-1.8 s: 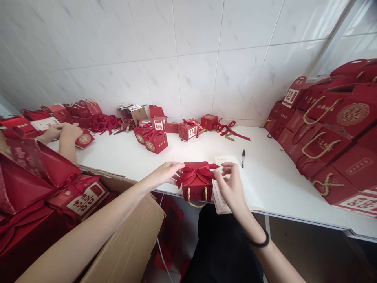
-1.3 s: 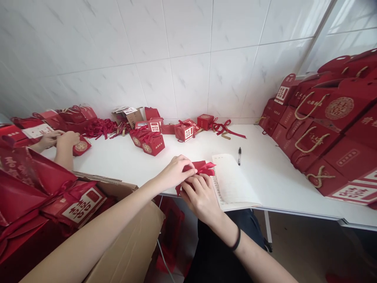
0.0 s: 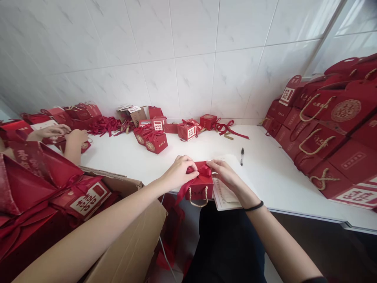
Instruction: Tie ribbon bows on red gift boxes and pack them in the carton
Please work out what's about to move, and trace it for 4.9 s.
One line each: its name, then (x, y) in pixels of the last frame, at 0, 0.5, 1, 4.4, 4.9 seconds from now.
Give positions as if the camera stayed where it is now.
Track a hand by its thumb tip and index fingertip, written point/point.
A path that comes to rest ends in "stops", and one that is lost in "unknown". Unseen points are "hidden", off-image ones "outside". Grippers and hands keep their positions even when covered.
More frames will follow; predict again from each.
black and clear pen: (242, 156) (242, 156) (242, 156) (247, 153) (249, 149)
left hand: (198, 175)/(196, 175) (193, 165)/(189, 165) (189, 166)/(180, 175) unknown
right hand: (205, 162)/(208, 171) (210, 162)/(219, 177) (212, 166)/(217, 178) (247, 159)/(243, 156) (240, 153)/(245, 152)

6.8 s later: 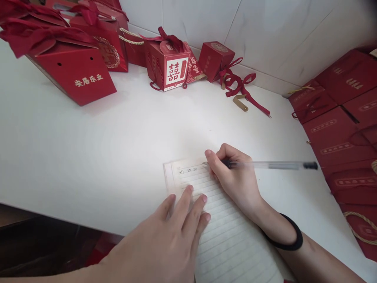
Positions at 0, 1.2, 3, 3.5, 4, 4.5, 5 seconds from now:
black and clear pen: (262, 165) (256, 159) (274, 145) (273, 146) (295, 127) (271, 133) (254, 145)
right hand: (208, 151)/(220, 169) (210, 157)/(223, 171) (243, 130)/(242, 144) (239, 131)/(241, 147) (266, 129)/(255, 131) (290, 133)/(262, 133) (250, 138)/(247, 143)

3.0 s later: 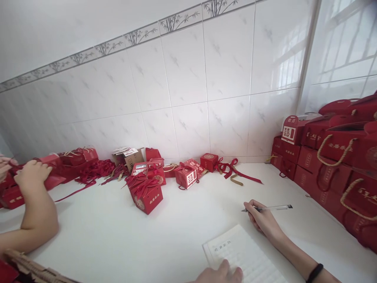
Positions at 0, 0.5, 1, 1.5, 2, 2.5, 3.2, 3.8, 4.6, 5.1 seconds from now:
black and clear pen: (268, 208) (268, 209) (267, 194) (254, 202) (256, 211) (258, 199) (255, 204) (252, 207) (248, 209) (260, 213)
right hand: (243, 203)/(251, 213) (241, 204)/(252, 216) (252, 200)/(252, 201) (258, 200)/(253, 202) (248, 208)/(253, 212) (253, 202)/(249, 201) (249, 204)/(251, 207) (248, 208)/(252, 212) (248, 209)/(251, 208) (248, 210)/(249, 211)

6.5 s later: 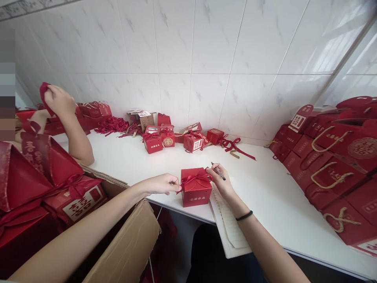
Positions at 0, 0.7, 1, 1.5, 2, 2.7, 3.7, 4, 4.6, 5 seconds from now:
black and clear pen: (218, 171) (218, 175) (217, 177) (219, 178) (218, 179) (215, 181) (214, 181) (214, 181) (216, 180) (220, 181)
left hand: (185, 191)/(177, 192) (187, 181)/(181, 179) (187, 175)/(183, 178) (186, 178)/(187, 171) (188, 174)/(184, 177) (186, 173)/(183, 168) (183, 178)/(184, 175) (181, 175)/(179, 175) (183, 173)/(175, 181) (183, 172)/(178, 176)
right hand: (207, 168)/(213, 170) (207, 170)/(213, 173) (205, 173)/(210, 176) (207, 173)/(212, 177) (207, 175)/(211, 178) (204, 177)/(208, 179) (203, 177)/(207, 179) (204, 177)/(207, 179) (205, 177)/(210, 178) (209, 176)/(215, 179)

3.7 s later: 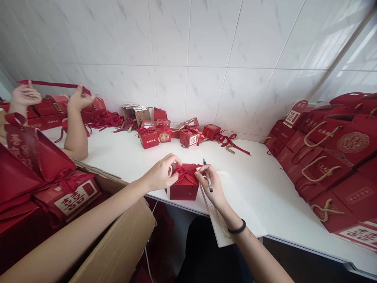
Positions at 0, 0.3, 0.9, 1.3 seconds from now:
left hand: (177, 172)/(179, 169) (175, 169)/(173, 170) (178, 168)/(170, 175) (177, 166)/(172, 171)
right hand: (197, 171)/(201, 173) (198, 171)/(201, 173) (199, 171)/(204, 172) (203, 170)/(209, 173)

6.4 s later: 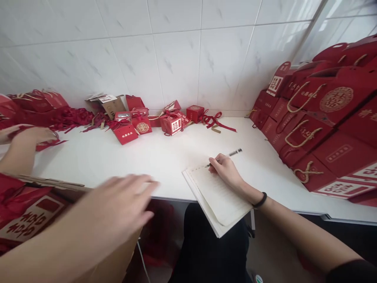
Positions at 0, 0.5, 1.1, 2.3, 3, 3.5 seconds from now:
black and clear pen: (225, 158) (215, 148) (222, 155) (221, 154) (236, 150) (217, 165)
right hand: (209, 158)/(213, 163) (203, 150)/(206, 156) (205, 157)/(213, 162) (208, 158)/(215, 161) (225, 136)/(221, 145) (208, 153)/(211, 159)

